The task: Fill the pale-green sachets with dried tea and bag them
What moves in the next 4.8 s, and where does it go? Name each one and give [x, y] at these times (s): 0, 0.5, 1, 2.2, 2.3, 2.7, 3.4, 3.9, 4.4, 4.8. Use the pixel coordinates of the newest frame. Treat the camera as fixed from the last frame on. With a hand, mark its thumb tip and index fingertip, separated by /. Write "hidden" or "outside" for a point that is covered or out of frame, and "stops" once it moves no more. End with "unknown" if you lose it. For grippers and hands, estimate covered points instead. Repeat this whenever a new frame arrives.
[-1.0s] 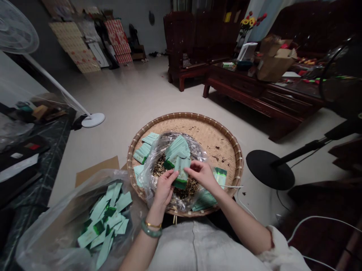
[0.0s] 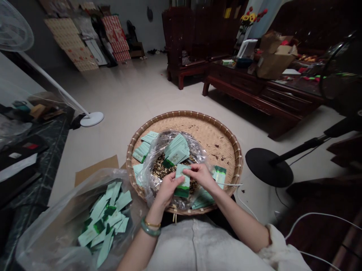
pale-green sachet: [182, 181] [178, 175] [177, 176] [180, 174] [180, 171] [179, 174] [179, 172] [173, 165] [184, 179] [113, 168]
black handheld heat sealer: hidden [193, 169] [199, 166] [197, 167] [199, 165] [195, 166] [195, 165] [195, 171] [193, 172] [191, 174]
left hand: [186, 177]/[186, 175] [183, 176]/[183, 174] [183, 178]/[182, 176] [177, 174]/[180, 179] [176, 174]/[179, 178] [177, 174]/[179, 178] [176, 173]/[179, 178] [169, 170]/[171, 173] [180, 179]/[180, 186] [142, 177]/[150, 162]
right hand: [182, 171]/[187, 176] [193, 175]/[192, 163] [201, 174]/[197, 161] [192, 165]/[189, 163] [194, 163]/[190, 162] [189, 166]/[189, 162] [190, 165]/[189, 162] [195, 174]/[194, 166] [185, 162]/[187, 169] [187, 154]/[186, 153]

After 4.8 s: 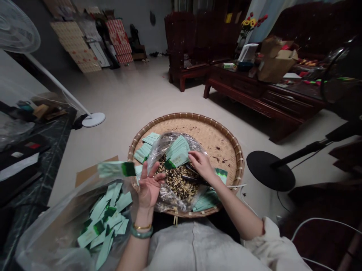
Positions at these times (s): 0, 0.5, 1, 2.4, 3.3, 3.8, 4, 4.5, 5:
pale-green sachet: hidden [178, 160] [181, 163] [182, 173] [168, 169] [167, 169] [167, 170] [168, 169] [172, 170]
left hand: [145, 179]/[152, 164] [169, 169]/[166, 164] [170, 169]/[171, 169] [181, 180]/[182, 164] [169, 173]/[166, 161] [168, 174]/[165, 161] [168, 174]/[165, 161] [168, 174]/[165, 161] [171, 175]/[170, 160]
right hand: [189, 156]/[187, 155] [186, 160]/[185, 156] [189, 165]/[189, 167] [183, 171]/[183, 179] [180, 191]/[175, 174] [179, 184]/[175, 178] [181, 181]/[177, 174] [181, 178]/[181, 171] [186, 171]/[179, 167]

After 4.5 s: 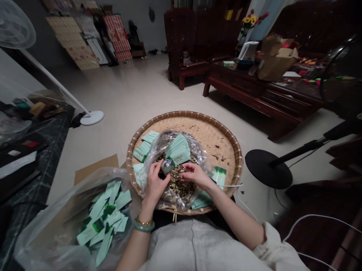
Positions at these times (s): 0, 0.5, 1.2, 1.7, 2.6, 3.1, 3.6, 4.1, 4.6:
right hand: [180, 175]/[180, 169] [185, 169]/[179, 164] [185, 166]/[180, 164] [184, 178]/[179, 178] [180, 183]/[177, 181] [186, 175]/[182, 174] [183, 166]/[178, 165] [178, 172]/[176, 167] [177, 171]/[178, 159]

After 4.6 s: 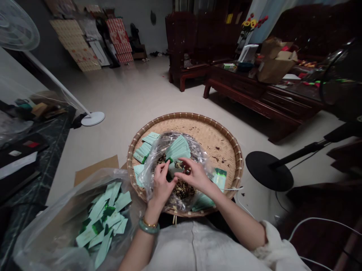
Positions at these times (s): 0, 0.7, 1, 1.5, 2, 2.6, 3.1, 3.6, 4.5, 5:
pale-green sachet: [174, 170] [174, 169] [182, 175] [190, 169] [196, 173] [198, 180] [191, 182] [179, 172] [177, 180] [177, 180]
black handheld heat sealer: [200, 175] [200, 175] hidden hidden hidden hidden hidden [195, 171] [191, 170] [191, 170]
left hand: [174, 174]/[170, 160] [172, 175]/[171, 174] [181, 181]/[177, 176] [190, 168]/[187, 169] [206, 182]/[201, 180] [199, 171]/[196, 172] [192, 171]/[192, 172] [185, 173]/[185, 172] [183, 181]/[183, 181] [183, 182]/[183, 182]
right hand: [178, 172]/[178, 161] [188, 161]/[187, 159] [187, 163]/[188, 166] [198, 164]/[197, 163] [203, 168]/[203, 171] [201, 169]/[201, 171] [192, 168]/[192, 170] [197, 178]/[195, 165] [192, 174]/[187, 169] [190, 173]/[187, 172]

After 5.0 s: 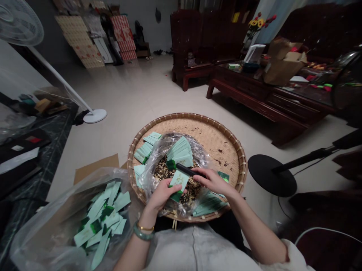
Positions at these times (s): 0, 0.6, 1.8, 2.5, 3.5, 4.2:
pale-green sachet: hidden hidden hidden hidden [179, 162] [178, 171]
black handheld heat sealer: [193, 174] [195, 174] hidden hidden [190, 181] [190, 181]
left hand: [184, 186]/[184, 185] [182, 186]/[183, 185] [184, 186]/[185, 183] [169, 170]/[179, 173] [170, 173]/[166, 165] [175, 176]/[174, 173]
right hand: [192, 177]/[188, 175] [196, 177]/[191, 174] [191, 169]/[189, 169] [194, 170]/[195, 173] [189, 163]/[186, 163] [191, 170]/[186, 162]

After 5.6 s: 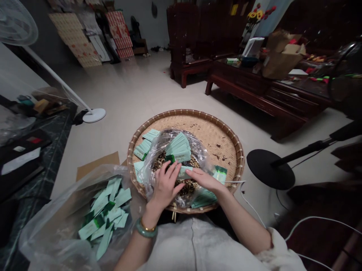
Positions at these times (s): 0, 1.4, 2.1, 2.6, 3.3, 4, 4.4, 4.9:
pale-green sachet: [183, 172] [176, 170] [175, 173] [173, 172] [166, 168] stops
black handheld heat sealer: [187, 175] [187, 175] [187, 175] [194, 173] [198, 174] [208, 177] stops
left hand: [181, 181]/[180, 164] [174, 176]/[174, 163] [174, 179]/[176, 166] [172, 176]/[172, 166] [167, 172]/[164, 162] stops
right hand: [185, 171]/[179, 175] [179, 171]/[181, 169] [178, 174]/[175, 176] [191, 175]/[188, 166] [203, 180]/[197, 167] [175, 181]/[170, 170] [174, 179]/[169, 171] [181, 167]/[178, 164]

